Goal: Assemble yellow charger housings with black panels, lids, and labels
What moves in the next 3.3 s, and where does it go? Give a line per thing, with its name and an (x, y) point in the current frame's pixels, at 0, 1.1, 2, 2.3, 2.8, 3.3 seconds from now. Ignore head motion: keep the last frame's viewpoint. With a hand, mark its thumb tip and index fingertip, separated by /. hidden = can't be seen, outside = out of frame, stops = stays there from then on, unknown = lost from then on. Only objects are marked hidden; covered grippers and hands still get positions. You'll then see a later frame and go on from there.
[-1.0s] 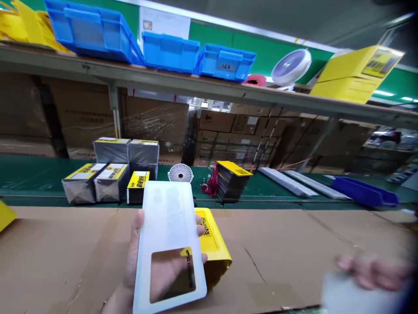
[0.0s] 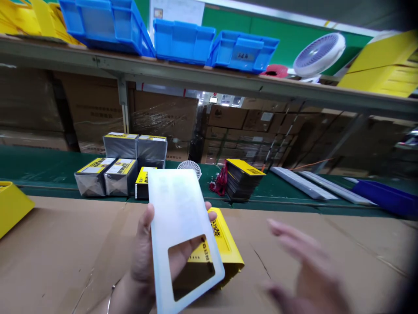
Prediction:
yellow charger housing: (219, 251) (219, 251) (219, 251) (219, 251) (219, 251) (192, 250)
printed yellow label plate with window: (183, 237) (191, 228) (189, 229) (189, 228) (189, 228) hidden
left hand: (149, 200)/(192, 194) (187, 254)/(189, 219) (192, 245)/(183, 209) (171, 244)/(171, 210) (173, 241)/(174, 210) (157, 260)/(143, 234)
right hand: (265, 274)/(281, 240) (226, 252)/(222, 231) (192, 217)/(190, 202) (211, 233)/(210, 206) (209, 242)/(203, 211) (235, 248)/(229, 236)

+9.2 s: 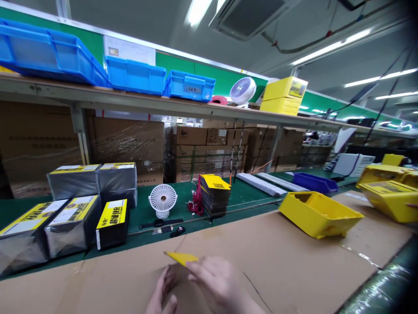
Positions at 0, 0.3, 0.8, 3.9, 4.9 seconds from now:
black and yellow wired panel: (188, 261) (193, 257) (157, 292) (195, 226) (160, 244)
left hand: (174, 290)/(176, 267) (162, 286)/(172, 269) (148, 276)/(167, 272) (82, 285)/(77, 244) (138, 256)/(147, 244)
right hand: (194, 280)/(186, 271) (208, 280)/(200, 268) (167, 301)/(160, 288) (207, 236)/(204, 225) (176, 240)/(167, 216)

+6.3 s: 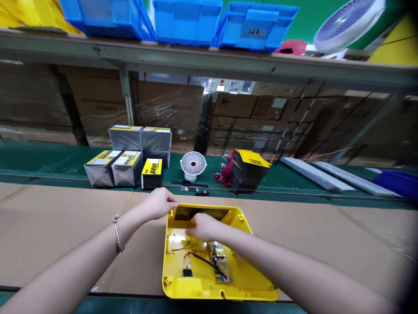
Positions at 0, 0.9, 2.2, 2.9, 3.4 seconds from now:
yellow charger housing: (214, 253) (212, 252) (195, 224) (193, 226) (201, 225)
printed yellow label plate with window: hidden hidden hidden (142, 168) (167, 250)
black and yellow wired panel: (199, 215) (200, 213) (192, 210) (192, 210) (197, 206)
left hand: (182, 204)/(175, 208) (179, 206)/(175, 206) (185, 184)/(175, 190) (137, 172)/(136, 171) (164, 218)/(149, 184)
right hand: (186, 233)/(190, 228) (183, 235)/(182, 235) (202, 192)/(202, 190) (201, 189)/(204, 197) (200, 184)/(202, 182)

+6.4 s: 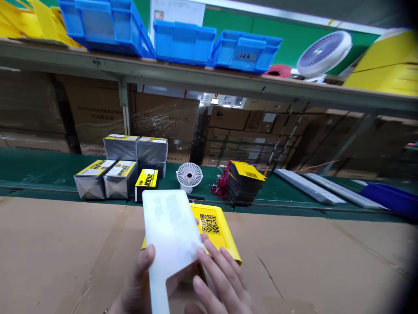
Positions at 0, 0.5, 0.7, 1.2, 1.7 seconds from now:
printed yellow label plate with window: (175, 249) (198, 229) (191, 225) stops
left hand: (147, 238)/(185, 216) (185, 259)/(191, 204) (184, 256)/(185, 210) (188, 255)/(185, 212) (185, 252)/(186, 208)
right hand: (208, 292)/(201, 281) (233, 238)/(240, 212) (220, 244)/(216, 227) (223, 246)/(221, 229) (225, 250)/(221, 232)

